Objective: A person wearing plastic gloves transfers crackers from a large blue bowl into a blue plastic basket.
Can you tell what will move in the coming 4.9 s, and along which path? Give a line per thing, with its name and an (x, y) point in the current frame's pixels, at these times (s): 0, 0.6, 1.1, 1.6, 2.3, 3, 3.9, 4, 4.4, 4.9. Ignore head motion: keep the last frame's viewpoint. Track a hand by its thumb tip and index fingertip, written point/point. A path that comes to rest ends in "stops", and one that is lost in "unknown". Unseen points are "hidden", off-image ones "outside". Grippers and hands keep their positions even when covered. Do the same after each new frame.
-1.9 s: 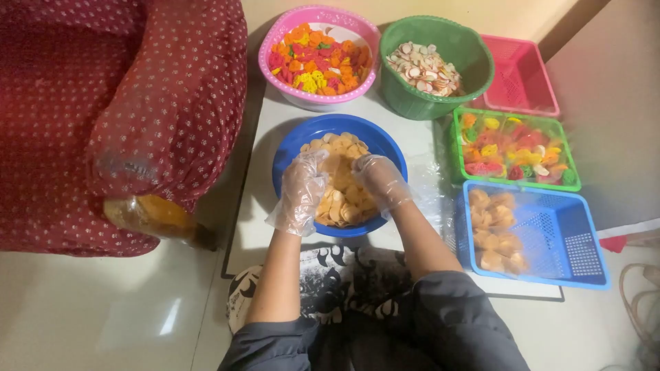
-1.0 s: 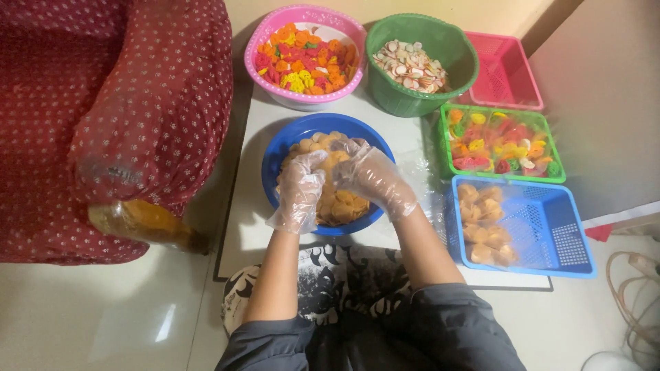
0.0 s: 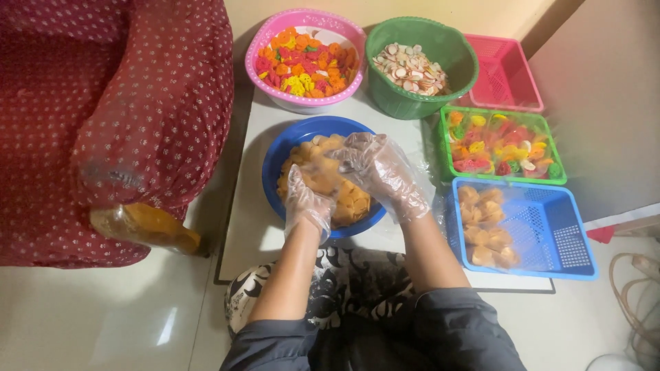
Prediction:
clear plastic bag of crackers: (323, 175) (312, 170) (289, 164) (287, 164) (300, 172) (306, 170) (303, 171) (302, 170) (309, 173) (323, 179)
left hand: (291, 162)/(296, 166) (322, 184)/(284, 166) (302, 182)/(257, 163) (299, 179)/(258, 159) (264, 167)/(280, 167) (317, 187)/(290, 170) (315, 187)/(276, 167) (315, 188)/(278, 168) (318, 190)/(291, 169) (341, 194)/(310, 171)
right hand: (352, 155)/(352, 155) (365, 140)/(365, 134) (339, 190)/(340, 182) (321, 217)/(326, 206) (343, 170)/(343, 160) (349, 168)/(348, 163) (339, 218)/(339, 215) (337, 218)/(337, 213) (355, 170)/(356, 158) (344, 163)/(348, 154)

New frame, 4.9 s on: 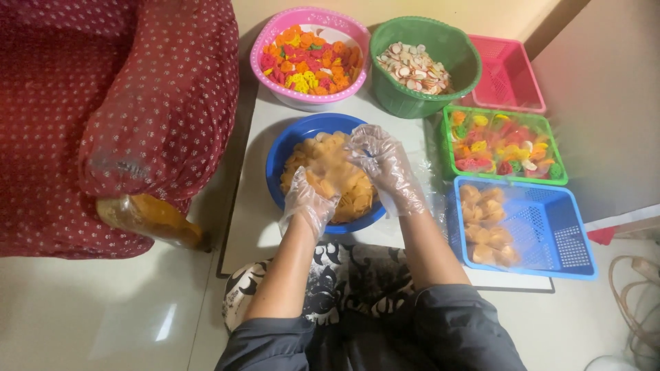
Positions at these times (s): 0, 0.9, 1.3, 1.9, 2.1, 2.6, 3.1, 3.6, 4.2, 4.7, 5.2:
clear plastic bag of crackers: (326, 174) (294, 163) (297, 164) (303, 167) (310, 172) (308, 173) (313, 173) (324, 173) (307, 162) (297, 167) (302, 165)
left hand: (343, 190)/(312, 167) (259, 160)/(279, 154) (259, 163)/(280, 158) (316, 187)/(278, 165) (321, 184)/(291, 172) (309, 183)/(290, 163) (312, 172)/(308, 156) (333, 195)/(306, 171) (289, 164)/(296, 155) (259, 166)/(285, 155) (287, 166)/(295, 157)
right hand: (348, 158)/(351, 149) (344, 200)/(347, 199) (354, 193)/(354, 196) (349, 197)/(349, 198) (353, 203)/(351, 204) (346, 201)/(340, 197) (359, 166)/(360, 158) (353, 157)/(356, 144) (360, 160)/(358, 157) (339, 193)/(338, 169) (338, 190)/(339, 189)

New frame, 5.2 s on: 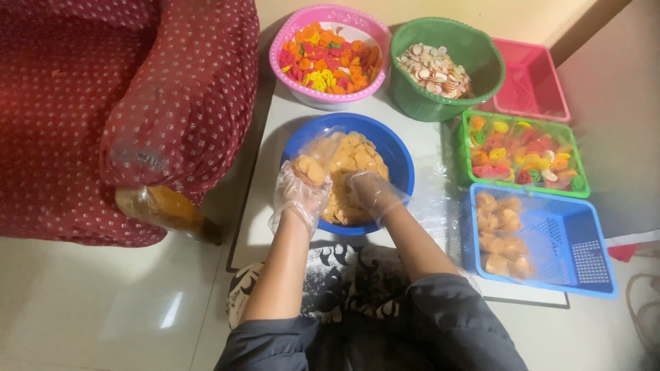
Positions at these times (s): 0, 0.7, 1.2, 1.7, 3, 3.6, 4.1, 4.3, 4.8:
clear plastic bag of crackers: (313, 162) (321, 164) (336, 171) (334, 174) (314, 164) (333, 174) (339, 175) (337, 174) (312, 161)
left hand: (299, 162)/(307, 153) (337, 178)/(312, 170) (351, 177)/(330, 174) (355, 183)/(339, 166) (294, 165)/(305, 151) (342, 185)/(327, 170) (345, 167)/(343, 166) (329, 159)/(336, 160) (291, 153)/(305, 149)
right hand: (349, 189)/(349, 187) (357, 190)/(354, 193) (383, 154)/(379, 141) (370, 148)/(369, 135) (347, 197)/(345, 193) (372, 153)/(377, 142) (362, 153)/(360, 148) (364, 147)/(360, 140) (373, 183)/(371, 177)

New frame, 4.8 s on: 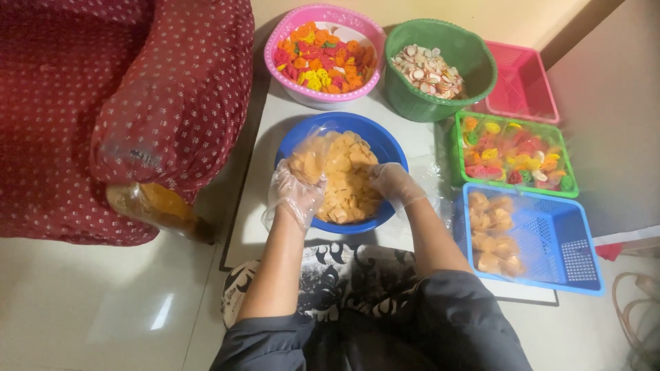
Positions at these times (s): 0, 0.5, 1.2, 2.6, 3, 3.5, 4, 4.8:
clear plastic bag of crackers: (308, 160) (309, 159) (316, 161) (308, 160) (307, 158) (309, 161) (330, 172) (334, 176)
left hand: (288, 151)/(301, 148) (276, 153)/(297, 149) (309, 163)/(310, 155) (290, 160)/(302, 148) (284, 159)/(299, 147) (278, 158)/(294, 151) (346, 176)/(323, 169) (325, 165)/(332, 160)
right hand: (369, 182)/(367, 176) (361, 187)/(350, 183) (349, 190)/(347, 187) (370, 182)/(362, 182) (329, 212)/(330, 195) (342, 207)/(343, 208) (379, 156)/(372, 139) (360, 157)/(353, 143)

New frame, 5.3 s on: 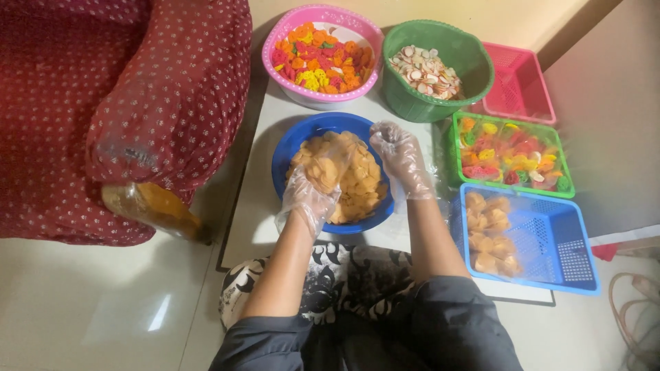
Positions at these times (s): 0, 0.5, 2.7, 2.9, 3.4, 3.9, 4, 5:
clear plastic bag of crackers: (324, 169) (315, 167) (321, 170) (310, 168) (308, 167) (318, 171) (323, 172) (333, 179)
left hand: (306, 165)/(323, 156) (280, 159)/(300, 157) (307, 158)/(317, 150) (294, 165)/(306, 156) (274, 159)/(295, 156) (315, 169)/(315, 156) (321, 175)/(316, 160) (310, 169)/(323, 160)
right hand: (371, 142)/(370, 136) (372, 182)/(366, 172) (372, 146)/(371, 144) (363, 180)/(362, 177) (342, 203)/(347, 200) (363, 153)/(364, 149) (370, 140)/(376, 137) (353, 162)/(350, 155)

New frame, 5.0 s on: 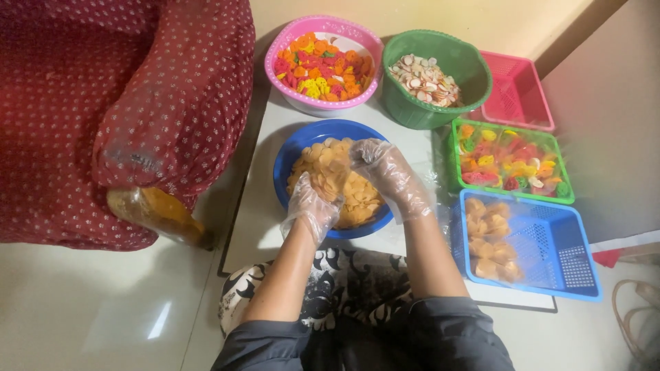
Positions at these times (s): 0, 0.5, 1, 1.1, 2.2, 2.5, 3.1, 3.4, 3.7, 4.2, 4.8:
clear plastic bag of crackers: (330, 180) (340, 181) (351, 188) (357, 193) (549, 226) (637, 243) (574, 228) (562, 217) (562, 212) (556, 213) (551, 209)
left hand: (307, 171)/(321, 161) (300, 172)/(336, 167) (314, 167)/(316, 165) (328, 163)/(328, 148) (519, 203)/(519, 205) (615, 202)/(605, 191) (559, 212)/(555, 211) (545, 202)/(540, 204) (556, 193)/(551, 196) (565, 202)/(563, 191) (450, 161)/(444, 148)
right hand: (350, 163)/(347, 156) (337, 162)/(334, 164) (363, 169)/(354, 162) (366, 177)/(360, 173) (594, 226)/(579, 216) outside (616, 210)/(610, 218) (592, 196)/(585, 201) (576, 200)/(572, 205) (562, 213)/(572, 193) (578, 190)/(587, 175)

